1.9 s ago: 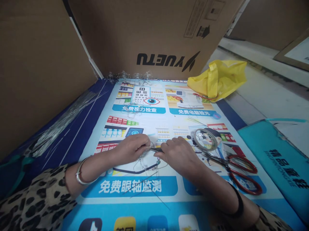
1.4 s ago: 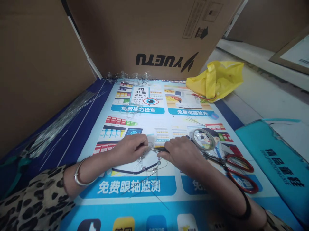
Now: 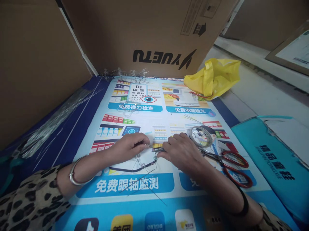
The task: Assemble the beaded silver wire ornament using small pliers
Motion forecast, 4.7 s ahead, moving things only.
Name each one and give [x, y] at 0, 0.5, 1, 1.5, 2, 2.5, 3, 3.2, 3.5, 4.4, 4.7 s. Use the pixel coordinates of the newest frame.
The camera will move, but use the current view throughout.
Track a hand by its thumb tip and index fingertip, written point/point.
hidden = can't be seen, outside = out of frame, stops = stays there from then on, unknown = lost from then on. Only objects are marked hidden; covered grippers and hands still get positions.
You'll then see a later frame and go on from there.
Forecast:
small yellow-handled pliers: [161, 150] [159, 149] [156, 149] [156, 150] [160, 149] [157, 150] [156, 151] stops
left hand: [146, 145]/[149, 146] [145, 141]/[146, 144] [148, 146]/[149, 150] [149, 149]/[148, 153] [146, 144]/[144, 148] [144, 146]/[146, 148] [144, 147]/[143, 148] stops
right hand: [159, 154]/[166, 149] [157, 153]/[164, 148] [154, 155]/[160, 148] [153, 155]/[160, 148] [157, 153]/[165, 149] [153, 155]/[162, 152] stops

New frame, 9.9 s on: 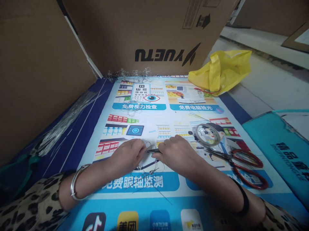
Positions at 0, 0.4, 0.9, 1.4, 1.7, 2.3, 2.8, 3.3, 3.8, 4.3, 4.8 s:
beaded silver wire ornament: [148, 163] [147, 162] [145, 160] [143, 157] [143, 157] [142, 159] [145, 145] [149, 143] [149, 142] stops
small yellow-handled pliers: [156, 151] [156, 151] [160, 151] [153, 167] [151, 168] [150, 167] [156, 152] [168, 140] [170, 139] [171, 139] [175, 140]
left hand: [144, 148]/[143, 151] [144, 149]/[142, 152] [142, 143]/[141, 140] [140, 141]/[140, 143] [142, 142]/[139, 141] [134, 163]/[148, 156] [141, 146]/[152, 135] [141, 139]/[149, 127] [143, 143]/[152, 133] [146, 147]/[151, 132] [143, 147]/[148, 129]
right hand: [153, 156]/[164, 153] [154, 154]/[164, 152] [156, 156]/[166, 152] [153, 175]/[151, 160] [154, 180]/[149, 162] [152, 178]/[148, 158] [152, 170]/[150, 153] [167, 142]/[167, 132] [171, 142]/[169, 132] [173, 143]/[169, 133] [167, 153]/[157, 147]

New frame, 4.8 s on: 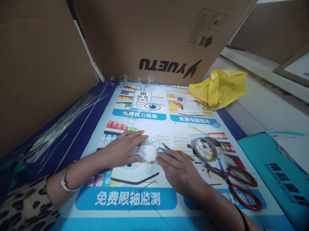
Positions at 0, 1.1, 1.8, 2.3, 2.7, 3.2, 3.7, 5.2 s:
left hand: [142, 160]/[148, 140] [136, 155]/[142, 140] [135, 147]/[137, 145] [135, 146]/[136, 147] [135, 146]/[136, 147] [135, 146]/[136, 148] [136, 148]/[137, 150] [137, 163]/[141, 152]
right hand: [166, 167]/[156, 160] [163, 170]/[157, 166] [163, 170]/[157, 167] [164, 171]/[158, 168] [164, 170]/[158, 168] [164, 170]/[159, 169] [164, 170]/[158, 168] [147, 142]/[143, 144]

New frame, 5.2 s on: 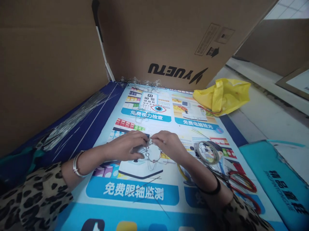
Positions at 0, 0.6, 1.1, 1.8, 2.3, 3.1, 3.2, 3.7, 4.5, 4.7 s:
beaded silver wire ornament: [153, 153] [153, 152] [153, 154] [152, 156] [152, 158] [153, 160] [152, 161] [150, 161] stops
left hand: [144, 159]/[148, 149] [143, 158]/[151, 146] [143, 159]/[156, 152] [142, 160]/[152, 153] [142, 161]/[149, 161] [144, 167]/[153, 166] [144, 161]/[154, 157] [143, 152]/[150, 148] [146, 148]/[147, 146] [146, 147]/[147, 148]
right hand: [153, 140]/[150, 142] [155, 138]/[156, 138] [154, 138]/[157, 139] [155, 143]/[155, 142] [155, 143]/[156, 144] [154, 146]/[155, 145] [154, 146]/[155, 145] [157, 149]/[157, 146] [160, 151]/[157, 148] [160, 151]/[156, 148]

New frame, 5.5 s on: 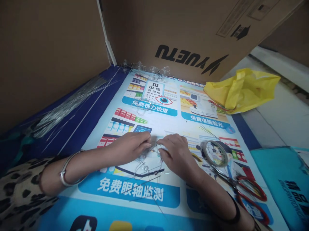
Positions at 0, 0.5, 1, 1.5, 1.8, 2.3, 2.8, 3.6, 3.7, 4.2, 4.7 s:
small yellow-handled pliers: [195, 156] [195, 156] [195, 156] [195, 156] [195, 156] [195, 156] [195, 156] [195, 156] [195, 156] [182, 156] [186, 160]
right hand: [162, 149]/[157, 144] [162, 151]/[160, 149] [165, 151]/[164, 154] [165, 153]/[163, 153] [167, 156]/[166, 156] [167, 150]/[161, 149] [169, 150]/[165, 147] [167, 149]/[164, 146] [173, 149]/[170, 145] [186, 166]/[181, 152] [182, 165]/[182, 162]

